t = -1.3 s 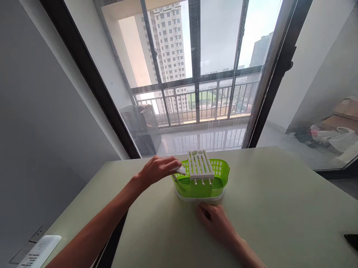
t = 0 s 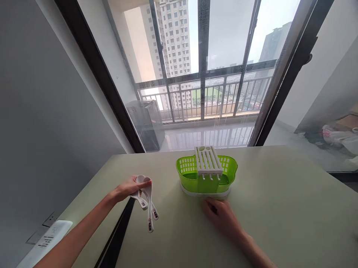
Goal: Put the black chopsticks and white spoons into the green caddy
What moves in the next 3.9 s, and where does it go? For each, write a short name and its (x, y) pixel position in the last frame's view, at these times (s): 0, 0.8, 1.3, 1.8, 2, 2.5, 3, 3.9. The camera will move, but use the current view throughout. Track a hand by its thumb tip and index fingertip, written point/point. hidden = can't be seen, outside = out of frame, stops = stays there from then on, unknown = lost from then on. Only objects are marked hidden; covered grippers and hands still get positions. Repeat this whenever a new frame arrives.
bunch of white spoons: (147, 199) (145, 212) (144, 215) (145, 222) (145, 223) stops
left hand: (153, 183)/(145, 189) (154, 195)/(143, 199) (154, 198)/(145, 201) (155, 203)/(147, 206) (155, 205)/(147, 207) stops

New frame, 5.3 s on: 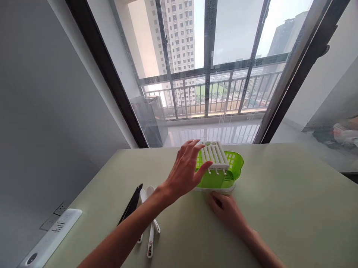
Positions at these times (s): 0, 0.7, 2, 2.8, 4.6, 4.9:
green plastic caddy: (214, 168) (191, 162) (148, 163) (148, 159) stops
left hand: (211, 165)/(207, 149) (189, 163)/(192, 146) (145, 173)/(149, 146) (226, 202)/(233, 203) (218, 191)/(226, 195) (218, 191)/(227, 195)
right hand: (209, 196)/(214, 209) (208, 195)/(217, 208) (207, 196)/(214, 209) (213, 219)/(210, 222) unknown

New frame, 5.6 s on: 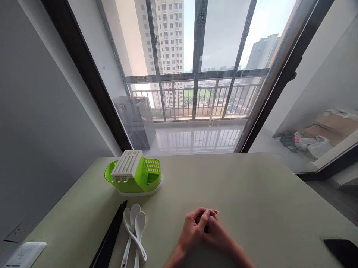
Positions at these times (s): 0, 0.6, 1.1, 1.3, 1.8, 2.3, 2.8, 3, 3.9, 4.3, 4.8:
bunch of black chopsticks: (110, 237) (110, 237) (110, 237) (110, 237) (110, 237) (110, 237) (110, 237) (110, 237) (107, 260) (104, 260) (101, 251)
left hand: (209, 211)/(217, 212) (209, 212)/(218, 213) (210, 211)/(218, 214) (209, 211)/(218, 213) (203, 221)/(207, 213) unknown
right hand: (199, 231)/(196, 232) (198, 231)/(198, 233) (197, 230)/(197, 232) (197, 229)/(197, 233) (192, 226)/(202, 238) (194, 222)/(204, 236) (194, 222)/(202, 237) stops

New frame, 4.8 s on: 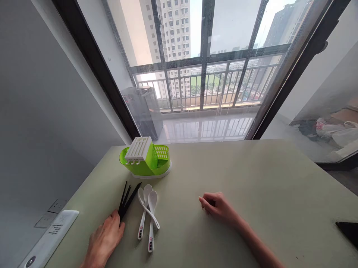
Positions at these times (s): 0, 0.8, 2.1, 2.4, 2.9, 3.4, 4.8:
bunch of white spoons: (147, 212) (147, 212) (147, 212) (147, 212) (147, 207) (147, 207) (214, 221)
bunch of black chopsticks: (120, 216) (173, 224) (189, 228) stops
left hand: (117, 220)/(121, 221) (177, 234)/(182, 230) (178, 236)/(174, 217) (157, 214)/(144, 206) (146, 214)/(136, 211) (147, 217)/(142, 224) (207, 231)/(206, 232)
right hand: (200, 199)/(205, 212) (206, 189)/(203, 193) (219, 183)/(217, 179) (219, 183)/(217, 179) (219, 183)/(216, 180) (218, 183)/(216, 180) (236, 175)/(233, 173)

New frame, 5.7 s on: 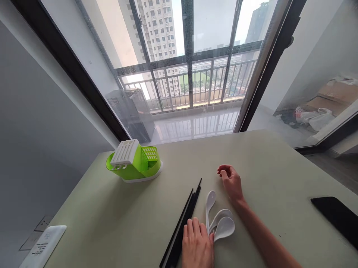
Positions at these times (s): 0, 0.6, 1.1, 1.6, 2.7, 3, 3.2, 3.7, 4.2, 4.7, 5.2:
green plastic caddy: (134, 162) (134, 162) (134, 162) (156, 158) (209, 155) stops
left hand: (206, 231)/(204, 228) (184, 207)/(175, 196) (130, 164)/(126, 154) (155, 161)/(151, 150) (211, 165)/(215, 152) (196, 171)/(201, 160) (183, 178)/(183, 176) (189, 201)/(182, 205) (189, 201)/(184, 202) (188, 201)/(185, 200) (188, 198)/(184, 199)
right hand: (222, 170)/(219, 169) (221, 171)/(219, 169) (220, 172)/(218, 170) (217, 173)/(214, 172) (208, 182)/(207, 186) stops

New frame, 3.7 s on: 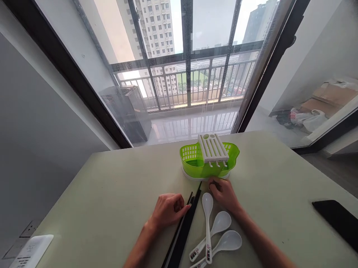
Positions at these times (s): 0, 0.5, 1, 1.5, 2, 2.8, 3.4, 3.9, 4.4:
pair of black chopsticks: hidden hidden (177, 230) (177, 229) (178, 228) (177, 229) (163, 192) stops
left hand: (189, 206)/(182, 210) (188, 206)/(183, 207) (188, 205)/(184, 205) (187, 202)/(184, 203) (187, 206)/(184, 204) (184, 208)/(185, 203) (175, 192)/(176, 189) stops

